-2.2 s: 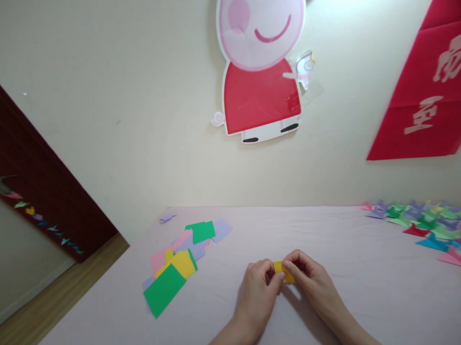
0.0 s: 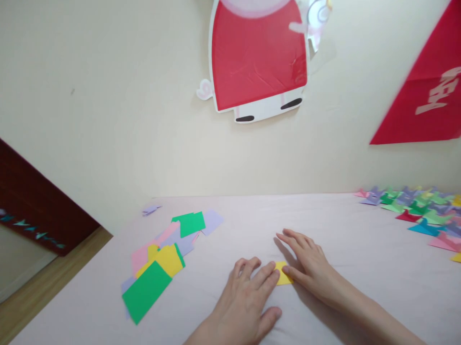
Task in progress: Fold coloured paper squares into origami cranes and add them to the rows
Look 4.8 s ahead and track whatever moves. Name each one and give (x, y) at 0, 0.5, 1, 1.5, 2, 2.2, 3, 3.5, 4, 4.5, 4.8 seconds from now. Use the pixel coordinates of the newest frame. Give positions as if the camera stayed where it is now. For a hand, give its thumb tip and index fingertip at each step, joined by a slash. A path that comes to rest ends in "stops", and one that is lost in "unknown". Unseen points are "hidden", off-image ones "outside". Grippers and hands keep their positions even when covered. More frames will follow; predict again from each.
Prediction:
yellow folded origami paper: (282, 273) (281, 272) (278, 273) (277, 273) (277, 272) (277, 273) (280, 272) (275, 276) (280, 280) stops
left hand: (282, 313)/(282, 275) (283, 324)/(280, 288) (283, 326)/(279, 288) (283, 324)/(278, 290) (285, 325)/(283, 284) (284, 326)/(281, 288) (283, 325)/(278, 291) (296, 326)/(287, 285) (280, 295)/(281, 284) (282, 292)/(280, 293) (282, 298)/(281, 292)
right hand: (288, 262)/(277, 239) (288, 273)/(286, 282) (283, 266)/(285, 273) (281, 265)/(283, 272) (282, 266)/(283, 272) (283, 264)/(281, 268) (284, 260)/(278, 258) (285, 271)/(281, 278) (292, 280)/(284, 283) (292, 282)/(285, 290) (292, 282)/(285, 290)

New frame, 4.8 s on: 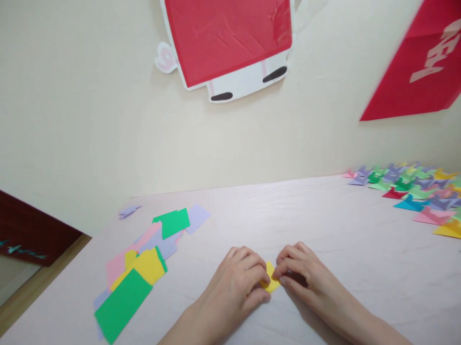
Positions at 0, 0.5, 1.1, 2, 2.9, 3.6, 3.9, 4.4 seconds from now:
left hand: (271, 296)/(270, 290) (259, 277)/(262, 284) (260, 277)/(263, 284) (258, 277)/(264, 279) (258, 281)/(267, 276) (254, 287)/(266, 275) (252, 287)/(264, 274) (260, 285)/(268, 280)
right hand: (282, 275)/(275, 285) (284, 276)/(279, 287) (278, 275)/(279, 285) (283, 274)/(279, 283) (278, 276)/(271, 281) (277, 278)/(270, 279) (294, 278)/(277, 277) (282, 274)/(276, 272)

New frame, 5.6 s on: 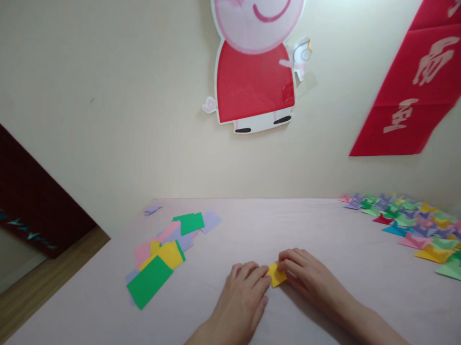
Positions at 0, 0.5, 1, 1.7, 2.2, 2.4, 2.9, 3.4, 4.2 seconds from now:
left hand: (265, 298)/(276, 285) (270, 297)/(278, 286) (269, 300)/(278, 289) (272, 303)/(280, 286) (274, 300)/(280, 288) (274, 299)/(280, 285) (269, 303)/(274, 295) (275, 290)/(289, 282) (271, 291)/(273, 291)
right hand: (281, 273)/(279, 279) (282, 269)/(285, 278) (283, 271)/(283, 276) (282, 269)/(282, 275) (285, 268)/(280, 270) (283, 274)/(279, 269) (288, 270)/(279, 266) (292, 262)/(288, 261) (281, 281)/(274, 286)

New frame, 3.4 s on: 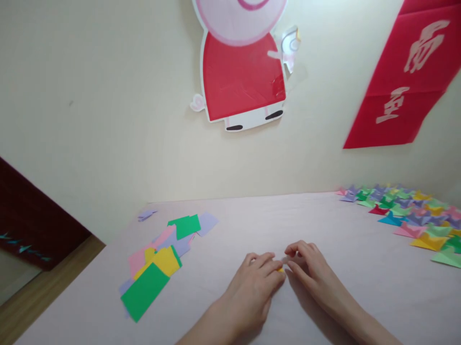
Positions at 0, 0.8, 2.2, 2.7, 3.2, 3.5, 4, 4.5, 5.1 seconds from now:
yellow folded origami paper: (279, 270) (272, 282) (272, 279) (271, 277) (269, 277) (267, 277) (270, 282) (266, 267) (264, 245)
left hand: (275, 292)/(288, 282) (271, 293)/(273, 292) (260, 274)/(265, 278) (259, 274)/(265, 275) (264, 276)/(266, 277) (260, 281)/(265, 271) (254, 288)/(270, 277) (265, 267)/(268, 273) (264, 244)/(263, 251)
right hand: (291, 261)/(287, 260) (281, 281)/(274, 287) (280, 274)/(277, 278) (282, 278)/(273, 276) (279, 276)/(273, 277) (281, 277)/(273, 276) (285, 275)/(274, 278) (273, 267)/(272, 274) (268, 246)/(272, 256)

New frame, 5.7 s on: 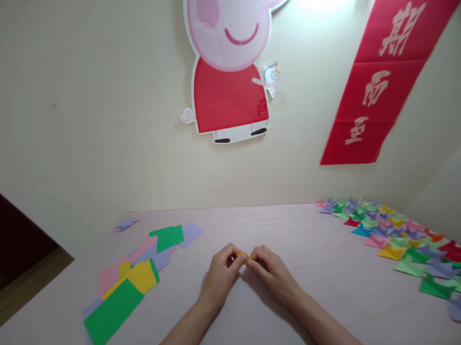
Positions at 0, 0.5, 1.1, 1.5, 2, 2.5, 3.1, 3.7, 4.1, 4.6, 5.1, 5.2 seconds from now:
yellow folded origami paper: (244, 256) (244, 256) (246, 257) (248, 259) (250, 260) (247, 269) (249, 270) (252, 269) (250, 266) (253, 269) (250, 268) (249, 267)
left hand: (245, 255)/(243, 263) (239, 249)/(238, 256) (243, 257)/(243, 259) (241, 259)/(242, 261) (241, 260)/(242, 262) (239, 266)/(248, 263) (243, 270)/(251, 269) (250, 261)/(249, 264) (249, 261)/(247, 264) (251, 261)/(249, 264) (244, 259)/(247, 263) (244, 258)/(246, 261)
right hand: (248, 259)/(253, 270) (250, 258)/(250, 267) (250, 257)/(252, 267) (251, 255)/(252, 259) (253, 257)/(255, 264) (256, 266)/(251, 270) (256, 265)/(254, 272) (259, 262)/(256, 266) (254, 261)/(253, 265) stops

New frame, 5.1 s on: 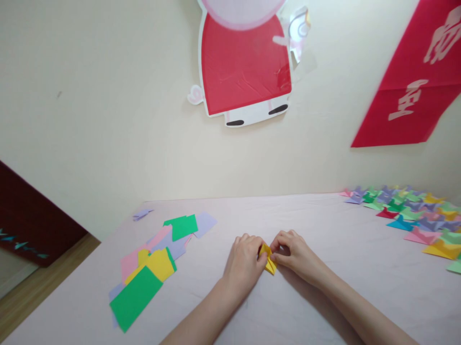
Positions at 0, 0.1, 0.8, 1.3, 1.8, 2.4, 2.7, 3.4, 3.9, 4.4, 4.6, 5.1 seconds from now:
yellow folded origami paper: (269, 260) (268, 259) (266, 257) (267, 261) (265, 240) (267, 243) (270, 247) (268, 244) (267, 245) (265, 256) stops
left hand: (262, 251)/(265, 255) (262, 249)/(265, 253) (269, 250)/(268, 252) (267, 243)/(267, 251) (266, 238)/(261, 230) (269, 248)/(273, 243) (275, 255)/(277, 250) (272, 244)/(269, 251) (270, 240)/(268, 249) (259, 254)/(263, 241) (270, 274)/(270, 252) (274, 278)/(272, 253)
right hand: (274, 253)/(273, 257) (273, 253)/(273, 256) (270, 251)/(271, 254) (271, 251)/(272, 253) (271, 237)/(274, 243) (273, 242)/(272, 240) (275, 244)/(268, 246) (273, 240)/(273, 244) (273, 236)/(275, 245) (271, 243)/(275, 251) (272, 244)/(272, 247) (277, 243)/(272, 228)

